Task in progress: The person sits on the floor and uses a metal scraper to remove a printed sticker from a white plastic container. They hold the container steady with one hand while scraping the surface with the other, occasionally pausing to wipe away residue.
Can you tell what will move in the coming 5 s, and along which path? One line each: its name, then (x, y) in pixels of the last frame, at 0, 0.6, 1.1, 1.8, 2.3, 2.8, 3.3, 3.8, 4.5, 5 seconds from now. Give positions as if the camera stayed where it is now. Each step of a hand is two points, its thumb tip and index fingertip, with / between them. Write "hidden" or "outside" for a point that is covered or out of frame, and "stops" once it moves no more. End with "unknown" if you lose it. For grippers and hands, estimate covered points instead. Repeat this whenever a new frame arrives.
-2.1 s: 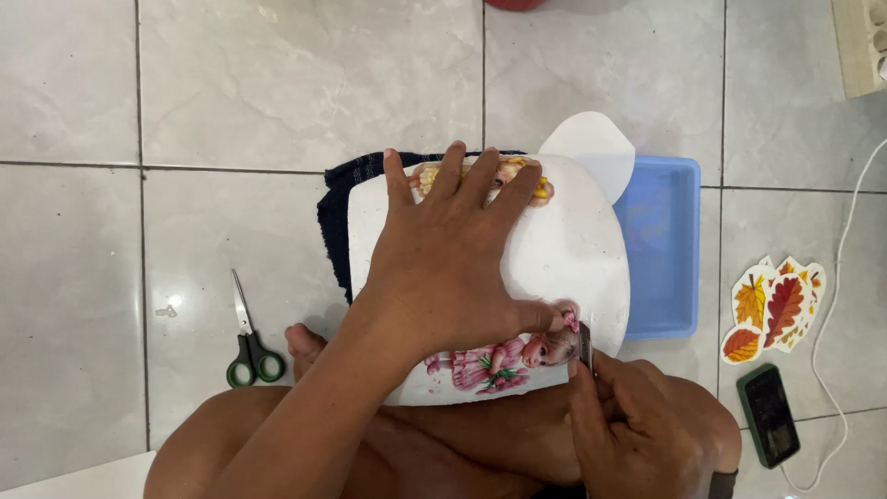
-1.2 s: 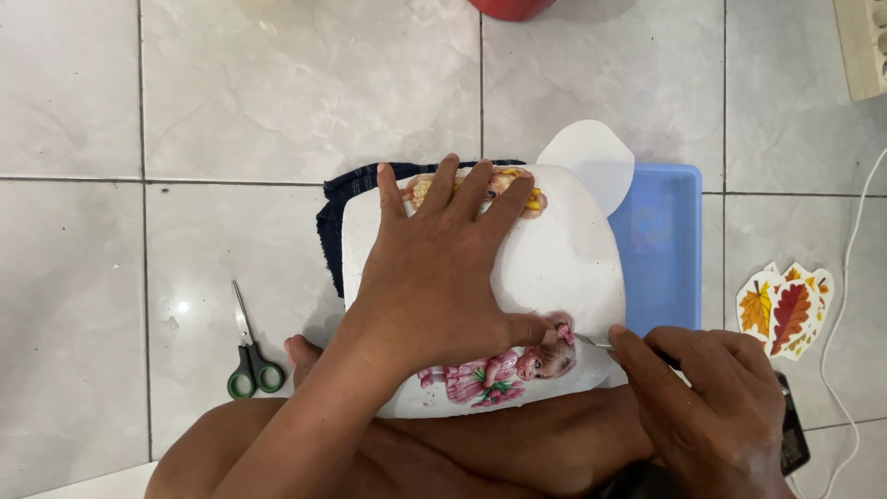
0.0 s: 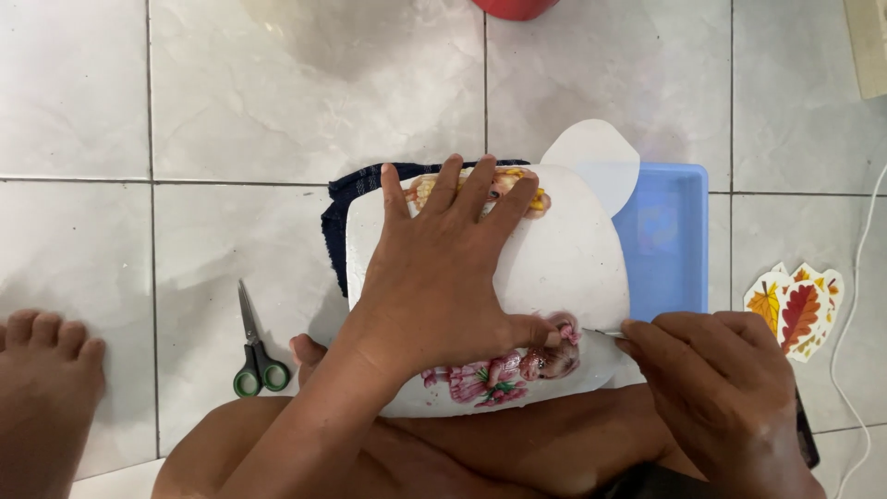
white container with girl stickers: (491, 291) (488, 297) (500, 329) (507, 327) (508, 326) (505, 324) (473, 296) (454, 292) stops
metal craft knife scraper: (629, 335) (614, 306) (652, 375) (617, 381) (616, 383) (617, 384) (612, 378) (604, 364) stops
left hand: (561, 328)/(532, 183) (574, 329)/(535, 188) (606, 316)/(544, 260) (569, 308)/(562, 288) (532, 295)/(554, 288) (525, 287)/(543, 294) (525, 155)/(521, 167) outside outside outside/(540, 1)
right hand: (651, 339)/(632, 331) (629, 306)/(619, 305) (616, 351)/(609, 326) (589, 361)/(563, 350) (587, 361)/(565, 348) (591, 361)/(563, 355) (586, 357)/(561, 353) (562, 366)/(546, 362) (561, 373)/(556, 364) (562, 362)/(551, 360)

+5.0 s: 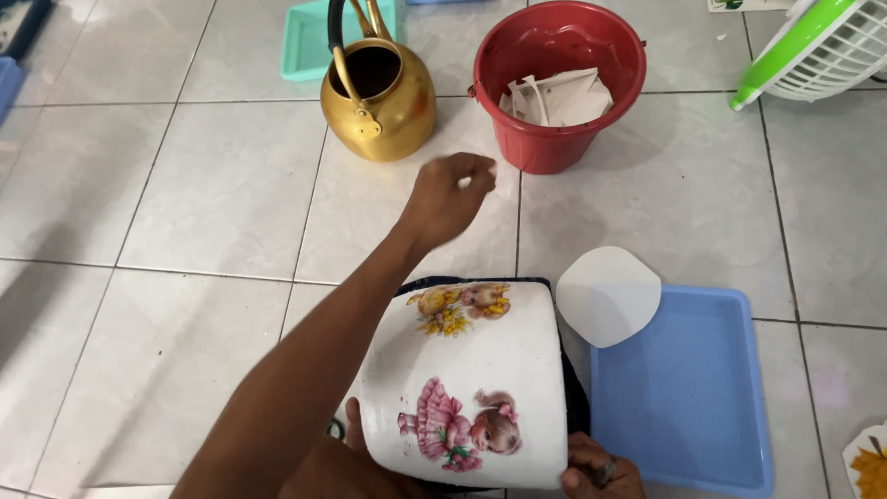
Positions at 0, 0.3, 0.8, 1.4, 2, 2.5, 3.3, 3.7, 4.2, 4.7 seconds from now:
white container with girl stickers: (464, 383) (452, 383) (435, 373) (436, 371) (442, 363) (445, 364) (446, 365) (446, 365) (433, 368) (439, 401)
metal craft knife scraper: (604, 475) (656, 475) (587, 436) (518, 392) (523, 336) (525, 336) (533, 341) (569, 389) (583, 476) outside
left hand: (484, 174)/(496, 184) (461, 340)/(476, 270) (461, 385)/(469, 277) (459, 392)/(471, 282) (466, 378)/(474, 282) (470, 379)/(476, 284) (471, 380)/(476, 284) (471, 379)/(474, 281) (451, 321)/(462, 273) (360, 314)/(352, 285)
right hand: (561, 468)/(556, 466) (666, 441)/(632, 422) (580, 442)/(581, 419) (536, 398)/(524, 390) (501, 364)/(485, 364) (505, 358)/(489, 365) (524, 354)/(503, 358) (571, 395)/(570, 380) (591, 454)/(596, 446) outside/(569, 496)

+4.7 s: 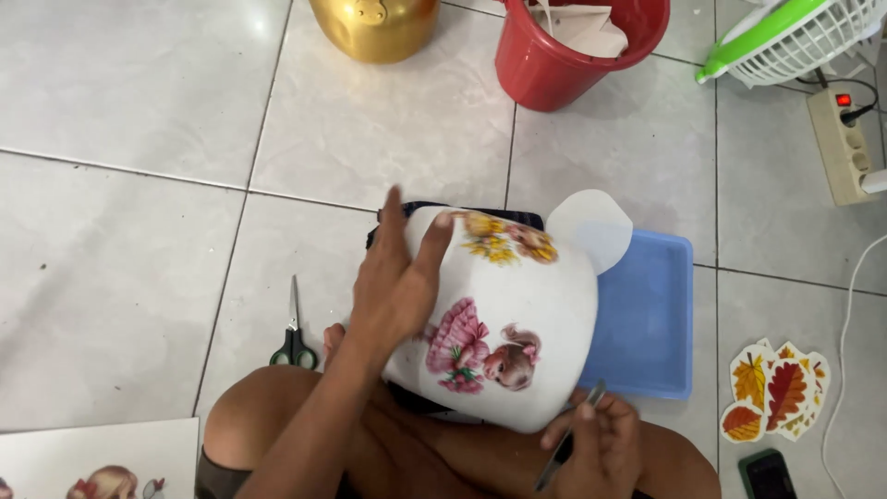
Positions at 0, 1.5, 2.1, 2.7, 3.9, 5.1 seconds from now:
white container with girl stickers: (488, 316) (459, 291) (460, 289) (460, 288) (461, 294) (461, 296)
metal craft knife scraper: (571, 437) (520, 363) (518, 363) (520, 367) (517, 371) (521, 378)
left hand: (444, 214)/(392, 189) (492, 353)/(457, 236) (496, 368)/(465, 236) (496, 371)/(467, 235) (502, 399)/(466, 240) (503, 398)/(467, 242)
right hand: (586, 404)/(591, 400) (536, 388)/(523, 364) (536, 384)/(518, 362) (527, 386)/(519, 363) (535, 389)/(523, 370) (532, 396)/(529, 370)

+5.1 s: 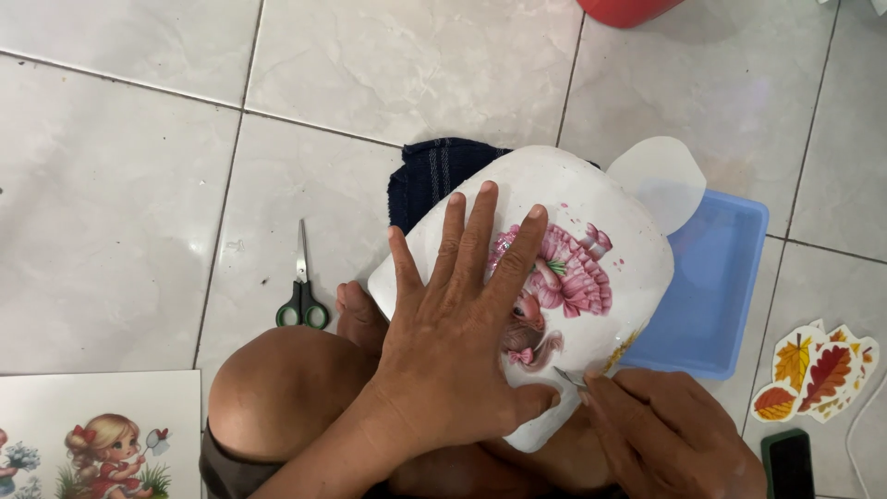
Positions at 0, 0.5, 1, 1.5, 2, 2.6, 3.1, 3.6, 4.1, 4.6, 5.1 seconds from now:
white container with girl stickers: (527, 288) (525, 296) (524, 295) (523, 295) (525, 299) (576, 394) (625, 436) (636, 399) (659, 426) (672, 446) (561, 339)
metal craft knife scraper: (582, 385) (582, 373) (588, 379) (616, 391) (608, 392) (685, 487) (689, 464) (664, 414) (660, 415) (656, 414) (652, 407)
left hand: (552, 400)/(539, 212) (548, 400)/(538, 215) (554, 398)/(537, 215) (552, 402)/(538, 217) (549, 403)/(541, 218) outside/(562, 411) outside (619, 485)/(629, 373) outside/(685, 429) outside (540, 443)/(518, 361)
right hand: (595, 408)/(594, 378) (594, 388)/(592, 371) (599, 395)/(594, 374) (610, 398)/(599, 380) (595, 399)/(590, 381) (660, 470)/(675, 460) (694, 428)/(688, 432) (682, 376)/(676, 375) (673, 377)/(669, 379) (669, 375)/(666, 377) (665, 369)/(662, 370)

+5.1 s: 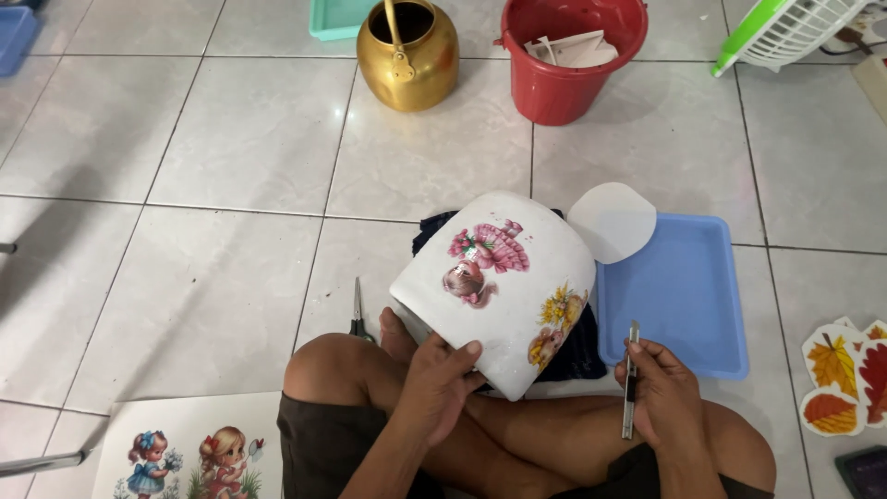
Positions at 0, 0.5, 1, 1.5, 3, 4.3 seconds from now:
white container with girl stickers: (496, 290) (493, 286) (467, 266) (484, 279) stops
metal craft knife scraper: (631, 380) (631, 381) (645, 379) (514, 330) (517, 331) (506, 315)
left hand: (477, 342)/(475, 312) (498, 326)/(491, 305) (431, 247)/(425, 197) (489, 268)/(485, 178) (492, 273)/(494, 182) (493, 275)/(493, 185)
right hand: (631, 343)/(631, 346) (632, 345)/(635, 345) (643, 344)/(645, 343) (520, 329)/(522, 325) (526, 338)/(522, 325) (521, 319)/(507, 308)

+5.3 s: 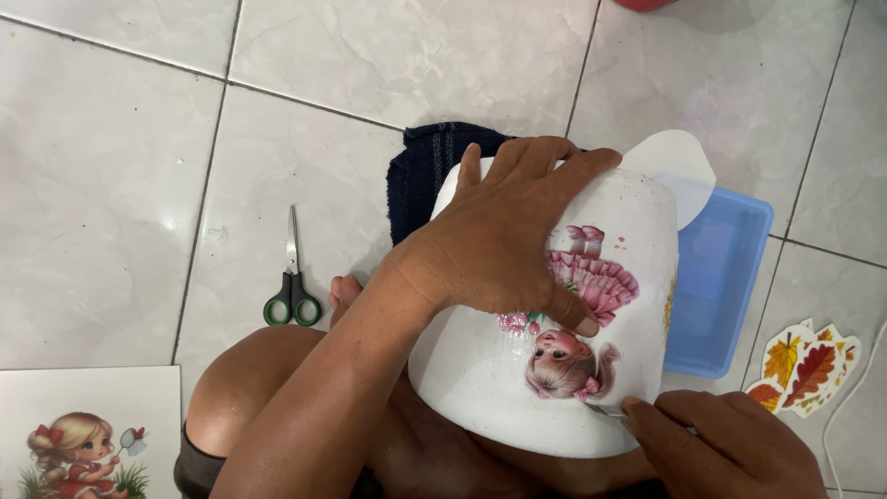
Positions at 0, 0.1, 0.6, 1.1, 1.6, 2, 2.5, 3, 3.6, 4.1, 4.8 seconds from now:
white container with girl stickers: (547, 308) (547, 308) (547, 309) (598, 313) (621, 294) (610, 285) stops
metal craft knife scraper: (640, 417) (640, 418) (717, 458) (670, 454) (735, 400) (700, 392) (684, 383) (681, 383) (685, 384) (682, 389) (676, 400)
left hand: (591, 340)/(615, 160) (592, 340)/(614, 160) (598, 332)/(611, 165) (616, 339)/(555, 150) (675, 337)/(712, 202) (661, 346)/(685, 195) (666, 347)/(683, 191) (667, 346)/(681, 193) stops
right hand: (659, 428)/(634, 410) (654, 428)/(635, 408) (698, 450)/(701, 420) (691, 425)/(684, 421) (731, 398)/(736, 400) (711, 391)/(704, 400) (693, 390)/(687, 397) (687, 390)/(684, 393) (689, 387)/(687, 394) (682, 393)/(683, 408) (668, 399)/(667, 423)

